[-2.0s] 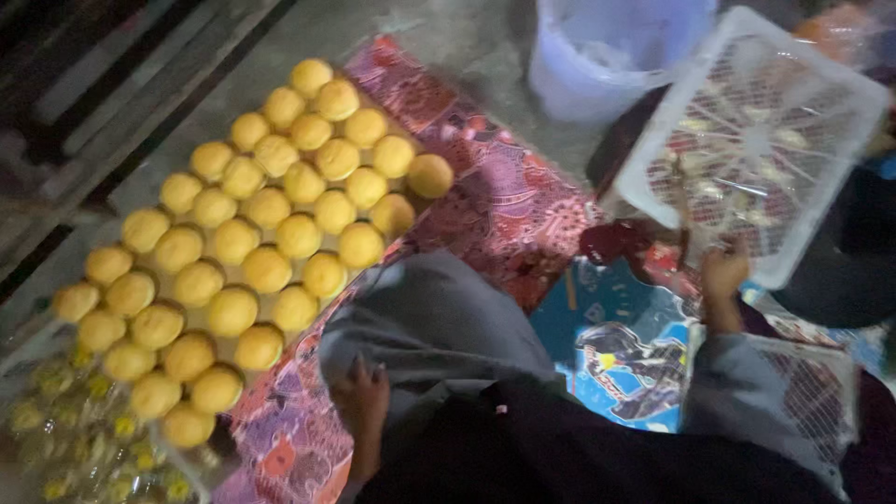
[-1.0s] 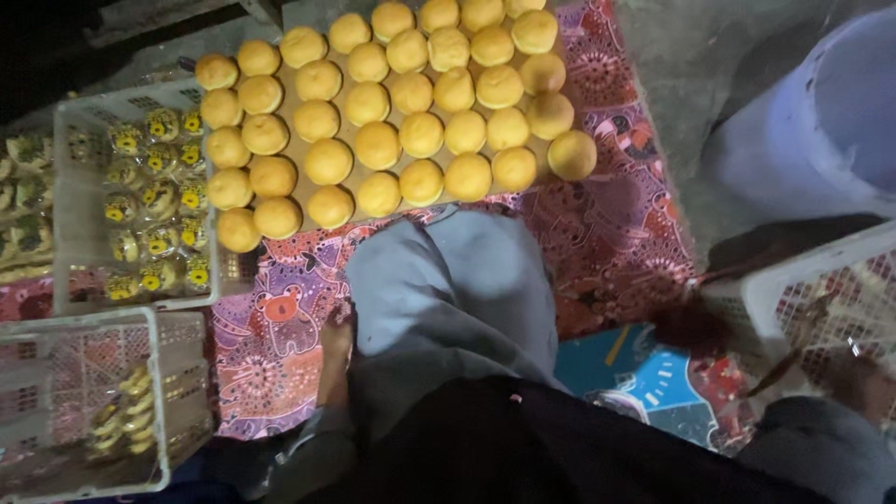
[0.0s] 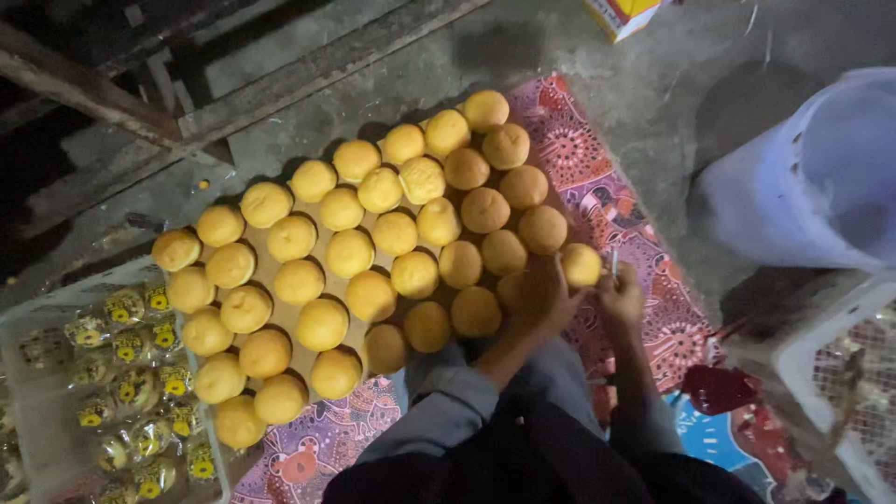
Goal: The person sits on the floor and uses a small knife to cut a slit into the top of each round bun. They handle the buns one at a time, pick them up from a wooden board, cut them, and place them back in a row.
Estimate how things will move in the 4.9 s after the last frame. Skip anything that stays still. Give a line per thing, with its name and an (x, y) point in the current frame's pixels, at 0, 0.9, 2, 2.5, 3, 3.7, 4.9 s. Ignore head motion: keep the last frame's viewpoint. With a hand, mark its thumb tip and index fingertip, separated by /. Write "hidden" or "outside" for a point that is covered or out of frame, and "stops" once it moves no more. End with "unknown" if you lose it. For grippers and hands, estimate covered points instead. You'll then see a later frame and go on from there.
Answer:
small knife: (615, 266) (485, 464) (520, 386) (509, 331) hidden hidden (551, 298)
round golden bun: (580, 265) (439, 417) (489, 394) (491, 348) (543, 354) (562, 288) (562, 288)
round golden bun: (543, 228) (543, 228) (543, 228) (543, 228) (543, 228) (527, 225) (517, 313)
left hand: (588, 291)/(557, 252) (404, 422)/(418, 396) (483, 367)/(485, 345) (465, 333)/(466, 313) (558, 370)/(537, 310) (535, 243)/(508, 209) (517, 291)/(522, 268)
right hand: (603, 270)/(600, 272) (514, 479)/(504, 478) (507, 360)/(513, 366) (492, 328)/(502, 335) (558, 310)/(564, 315) (667, 299)/(666, 301) (551, 274)/(549, 278)

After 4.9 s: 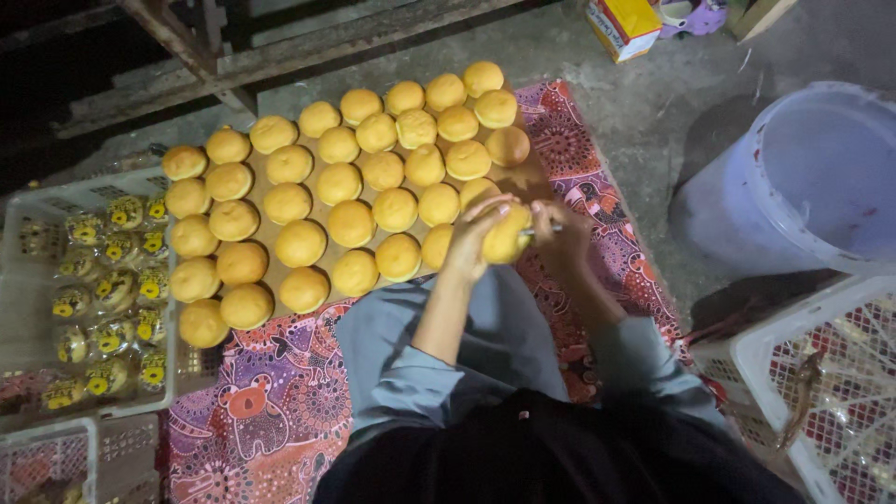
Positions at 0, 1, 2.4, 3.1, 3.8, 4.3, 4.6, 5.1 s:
small knife: (536, 231) hidden hidden (506, 211) (511, 235) (516, 223) (522, 226) (518, 230)
round golden bun: (505, 234) (534, 197) (536, 178) stops
round golden bun: (507, 146) (507, 146) (515, 145) (464, 205) (482, 241) (486, 247) stops
left hand: (508, 212)/(514, 199) (544, 215)/(540, 176) (520, 164)/(495, 136) (436, 185)/(461, 177) (485, 216)/(487, 195) (471, 217)/(478, 214) (476, 222)/(486, 218) (476, 226)/(484, 222)
right hand: (538, 208)/(536, 214) (551, 170)/(554, 184) (523, 195)/(547, 171) (524, 213)/(527, 214) (506, 214)/(508, 225) (499, 212)/(496, 213) (506, 211)/(503, 213) (501, 217)/(496, 217)

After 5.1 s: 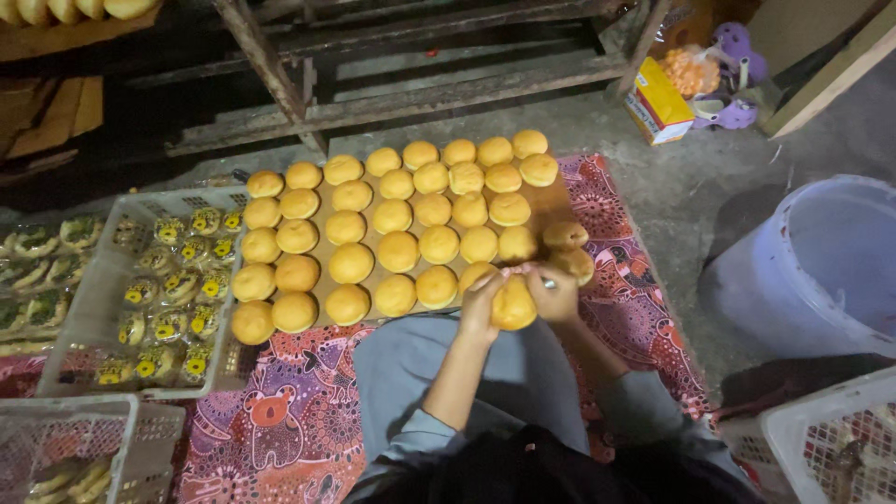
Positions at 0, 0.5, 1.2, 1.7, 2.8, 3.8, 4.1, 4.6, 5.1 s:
small knife: (543, 281) (537, 280) (650, 306) (691, 329) hidden (546, 283) (568, 275) (603, 262) (635, 251)
round golden bun: (512, 301) (508, 299) (537, 251) (552, 223) stops
round golden bun: (539, 169) (539, 169) (539, 169) (539, 169) (498, 269) (518, 289) (536, 272) (546, 195) (545, 200)
left hand: (503, 274)/(511, 271) (496, 274)/(503, 269) (542, 278)/(549, 228) (555, 221)/(568, 207) (504, 267)/(508, 252) (508, 271)/(513, 267) (532, 258)/(526, 250) (541, 219)/(555, 191) (522, 155)/(502, 143)
right hand: (528, 268)/(523, 267) (520, 264)/(519, 267) (678, 287)/(672, 302) (692, 316)/(685, 328) (520, 278)/(530, 280) (531, 270)/(536, 282) (548, 242)/(551, 258) (622, 210)/(624, 229) (655, 233)/(652, 243)

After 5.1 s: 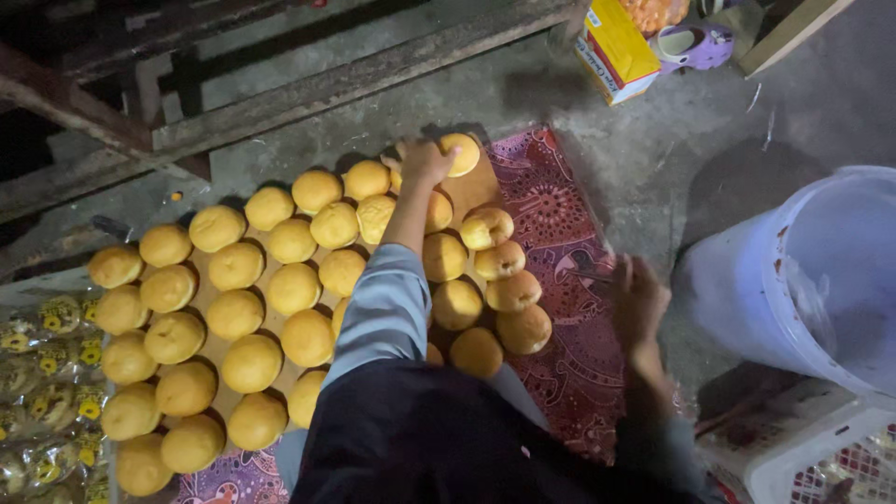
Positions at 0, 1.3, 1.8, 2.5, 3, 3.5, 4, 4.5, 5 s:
small knife: (599, 277) (496, 272) (512, 250) (588, 266) (580, 338) (513, 381) hidden hidden hidden
round golden bun: (458, 153) (463, 287) (473, 274) (482, 192) (476, 203) stops
round golden bun: (476, 353) (476, 353) (476, 353) (476, 353) (473, 353) (456, 379) (455, 427) (484, 408) (491, 392)
left hand: (458, 147)/(432, 131) (469, 244)/(477, 230) (466, 240)/(471, 232) (483, 198)/(496, 175) (469, 328)/(440, 317) (441, 359)/(444, 340) (466, 390)/(466, 373) (472, 371)/(478, 362) (508, 396)/(495, 354)
right hand: (621, 256)/(618, 264) (501, 241)/(499, 258) (497, 235)/(501, 254) (619, 244)/(613, 265) (613, 340)/(599, 338) (537, 397)/(538, 386) (490, 398)/(498, 399) (498, 374)/(507, 387) (509, 366)/(515, 358)

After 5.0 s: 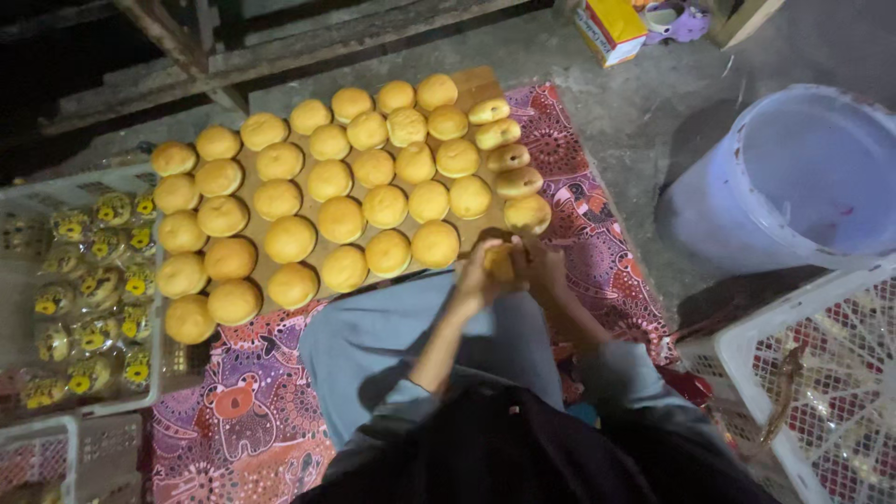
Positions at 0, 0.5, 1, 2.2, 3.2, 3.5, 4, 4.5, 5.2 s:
small knife: hidden hidden (554, 247) hidden (555, 213) (602, 228) (530, 199) (485, 205) (503, 215)
round golden bun: (500, 262) (490, 223) (482, 225) stops
round golden bun: (469, 197) (469, 197) (465, 177) (486, 264) (480, 194) stops
round golden bun: (456, 158) (456, 158) (456, 158) (456, 158) (456, 158) (456, 150) (452, 155) (455, 194) (477, 219)
left hand: (513, 272)/(502, 241) (493, 230)/(492, 204) (471, 178)/(445, 164) (480, 241)/(493, 241) (478, 217)/(496, 184) (468, 167)/(465, 162) (448, 154)/(427, 145) (451, 185)/(450, 168) (473, 199)/(474, 193)
right hand: (516, 238)/(521, 235) (583, 246)/(588, 263) (560, 242)/(562, 242) (498, 239)/(509, 249) (581, 188)/(581, 205) (623, 205)/(623, 217) (548, 201)/(549, 202) (494, 203)/(503, 209) (504, 195)/(507, 212)

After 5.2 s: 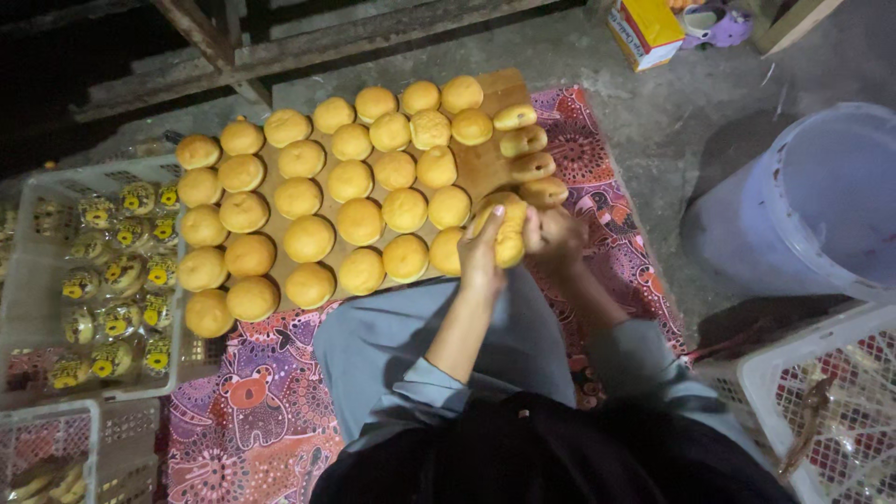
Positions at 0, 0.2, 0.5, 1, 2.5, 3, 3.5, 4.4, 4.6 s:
small knife: (527, 229) (532, 232) (551, 215) (582, 190) (523, 229) (528, 216) (542, 180) (595, 200) hidden
round golden bun: (501, 231) (498, 240) (496, 221) (495, 176) stops
round golden bun: (472, 127) (472, 127) (472, 127) (472, 127) (497, 232) (501, 230) (495, 179) (485, 163) (485, 163)
round golden bun: (462, 95) (462, 95) (462, 95) (462, 95) (462, 95) (462, 95) (462, 95) (476, 89) (491, 89)
left hand: (497, 210)/(499, 204) (492, 214)/(497, 207) (505, 224)/(494, 196) (493, 192)/(502, 168) (491, 203)/(500, 195) (488, 207)/(491, 201) (505, 201)/(499, 157) (477, 107)/(455, 84) (492, 105)/(474, 86)
right hand: (529, 209)/(532, 226) (513, 221)/(517, 233) (516, 206)/(519, 210) (619, 169)/(618, 184) (519, 209)/(521, 220) (512, 202)/(518, 216) (567, 158)/(567, 175) (626, 176)/(622, 193) (596, 170)/(598, 171)

